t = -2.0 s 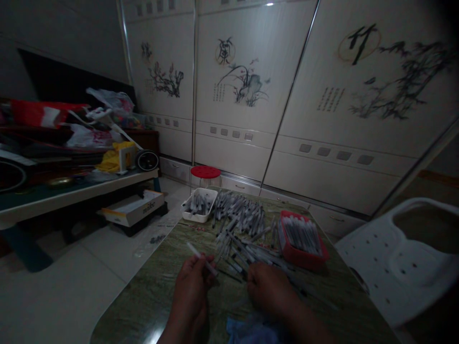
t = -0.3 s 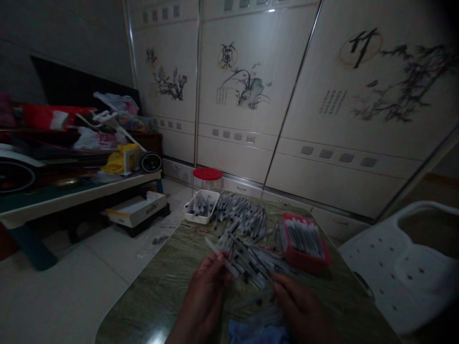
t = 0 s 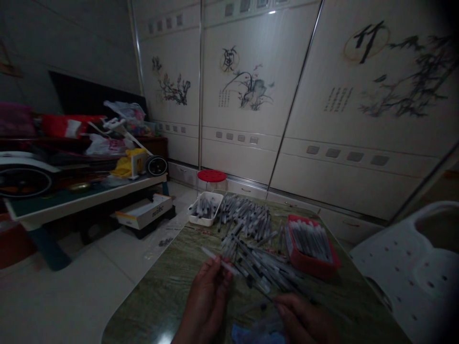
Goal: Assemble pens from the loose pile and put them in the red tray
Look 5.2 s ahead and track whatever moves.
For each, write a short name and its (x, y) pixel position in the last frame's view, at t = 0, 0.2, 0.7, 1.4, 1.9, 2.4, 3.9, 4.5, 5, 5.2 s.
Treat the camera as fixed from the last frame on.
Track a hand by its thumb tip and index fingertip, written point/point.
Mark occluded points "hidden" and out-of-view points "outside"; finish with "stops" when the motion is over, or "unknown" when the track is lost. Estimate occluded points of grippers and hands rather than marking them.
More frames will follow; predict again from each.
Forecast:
translucent pen barrel: (219, 262) (219, 261) (236, 269) (257, 284) (243, 278) (229, 272) (247, 280) stops
small black pen tip: (263, 307) (263, 307) (263, 307) hidden hidden hidden (270, 293) (271, 294) hidden hidden
left hand: (221, 261)/(221, 261) (220, 261)/(220, 261) (241, 269)/(241, 271) (259, 278)/(257, 282) (246, 275)/(246, 279) (233, 272)/(233, 274) (252, 275)/(251, 282) (254, 276)/(253, 281) (257, 277)/(254, 281) (258, 278)/(257, 282)

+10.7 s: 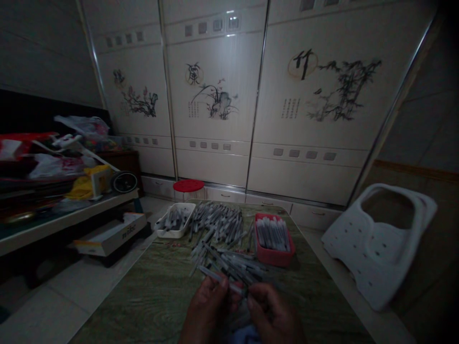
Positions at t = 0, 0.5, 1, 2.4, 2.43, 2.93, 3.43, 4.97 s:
translucent pen barrel: (222, 281) (226, 286) (229, 287) (264, 281) (264, 280) (266, 280) hidden (236, 298)
left hand: (229, 279)/(226, 282) (231, 283)/(231, 289) (234, 287)/(234, 289) (201, 284)/(208, 278) (202, 284)/(209, 279) (202, 288)/(207, 289) (220, 286)/(218, 286) (223, 277)/(225, 278)

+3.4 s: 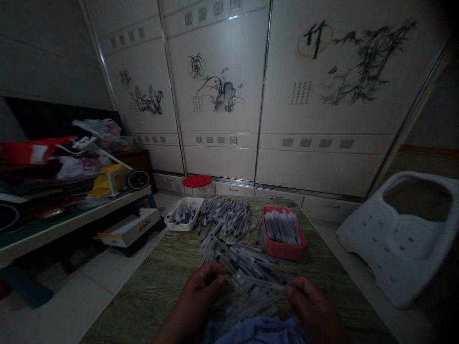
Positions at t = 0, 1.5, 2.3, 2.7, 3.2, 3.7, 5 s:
translucent pen barrel: hidden (243, 289) (246, 290) (247, 290) (243, 287) (264, 269) (275, 224)
left hand: (227, 277)/(226, 277) (230, 268)/(232, 269) (234, 272)/(236, 273) (235, 272)/(237, 272) (231, 268)/(233, 266) (216, 259)/(215, 255) (191, 255)/(196, 257)

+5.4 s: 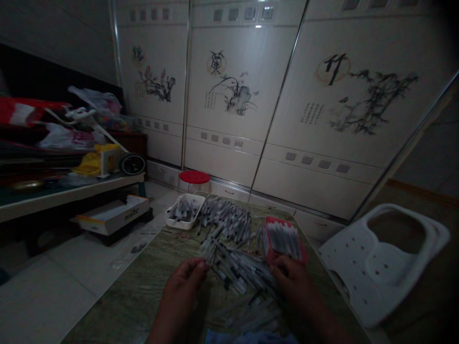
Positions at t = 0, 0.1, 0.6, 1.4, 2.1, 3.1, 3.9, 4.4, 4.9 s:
thin pen refill: hidden hidden hidden hidden hidden (214, 279) (221, 279) (270, 271) (278, 277)
left hand: (205, 262)/(206, 265) (204, 263)/(205, 265) (197, 262)/(199, 265) (191, 262)/(194, 265) (202, 270)/(200, 265) (206, 274)/(202, 269) (213, 272)/(215, 276) (221, 312)/(228, 308) (227, 302)/(229, 305)
right hand: (273, 267)/(274, 275) (266, 283)/(265, 288) (241, 298)/(236, 301) (237, 293)/(234, 291) (239, 292)/(236, 293) (233, 296)/(229, 290) (239, 290)/(237, 300) (295, 283)/(283, 285) (303, 284)/(289, 287)

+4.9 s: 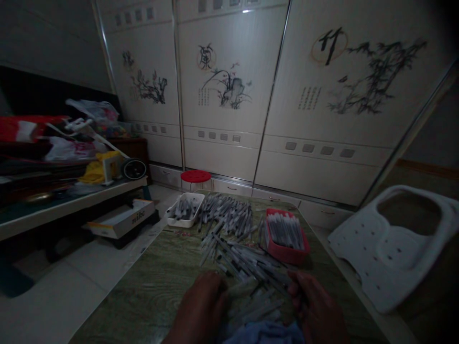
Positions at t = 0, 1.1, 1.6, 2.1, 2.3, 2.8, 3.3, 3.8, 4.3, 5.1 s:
translucent pen barrel: hidden (200, 270) (212, 277) (214, 279) (210, 276) (191, 270) (188, 271) (200, 276) (216, 276) (218, 279)
left hand: (224, 295)/(227, 298) (210, 272)/(207, 273) (223, 278)/(218, 277) (222, 279)/(218, 278) (216, 277)/(212, 276) (199, 268)/(198, 268) (197, 269)/(196, 268) (209, 274)/(206, 274) (224, 277)/(219, 276) (227, 281)/(221, 277)

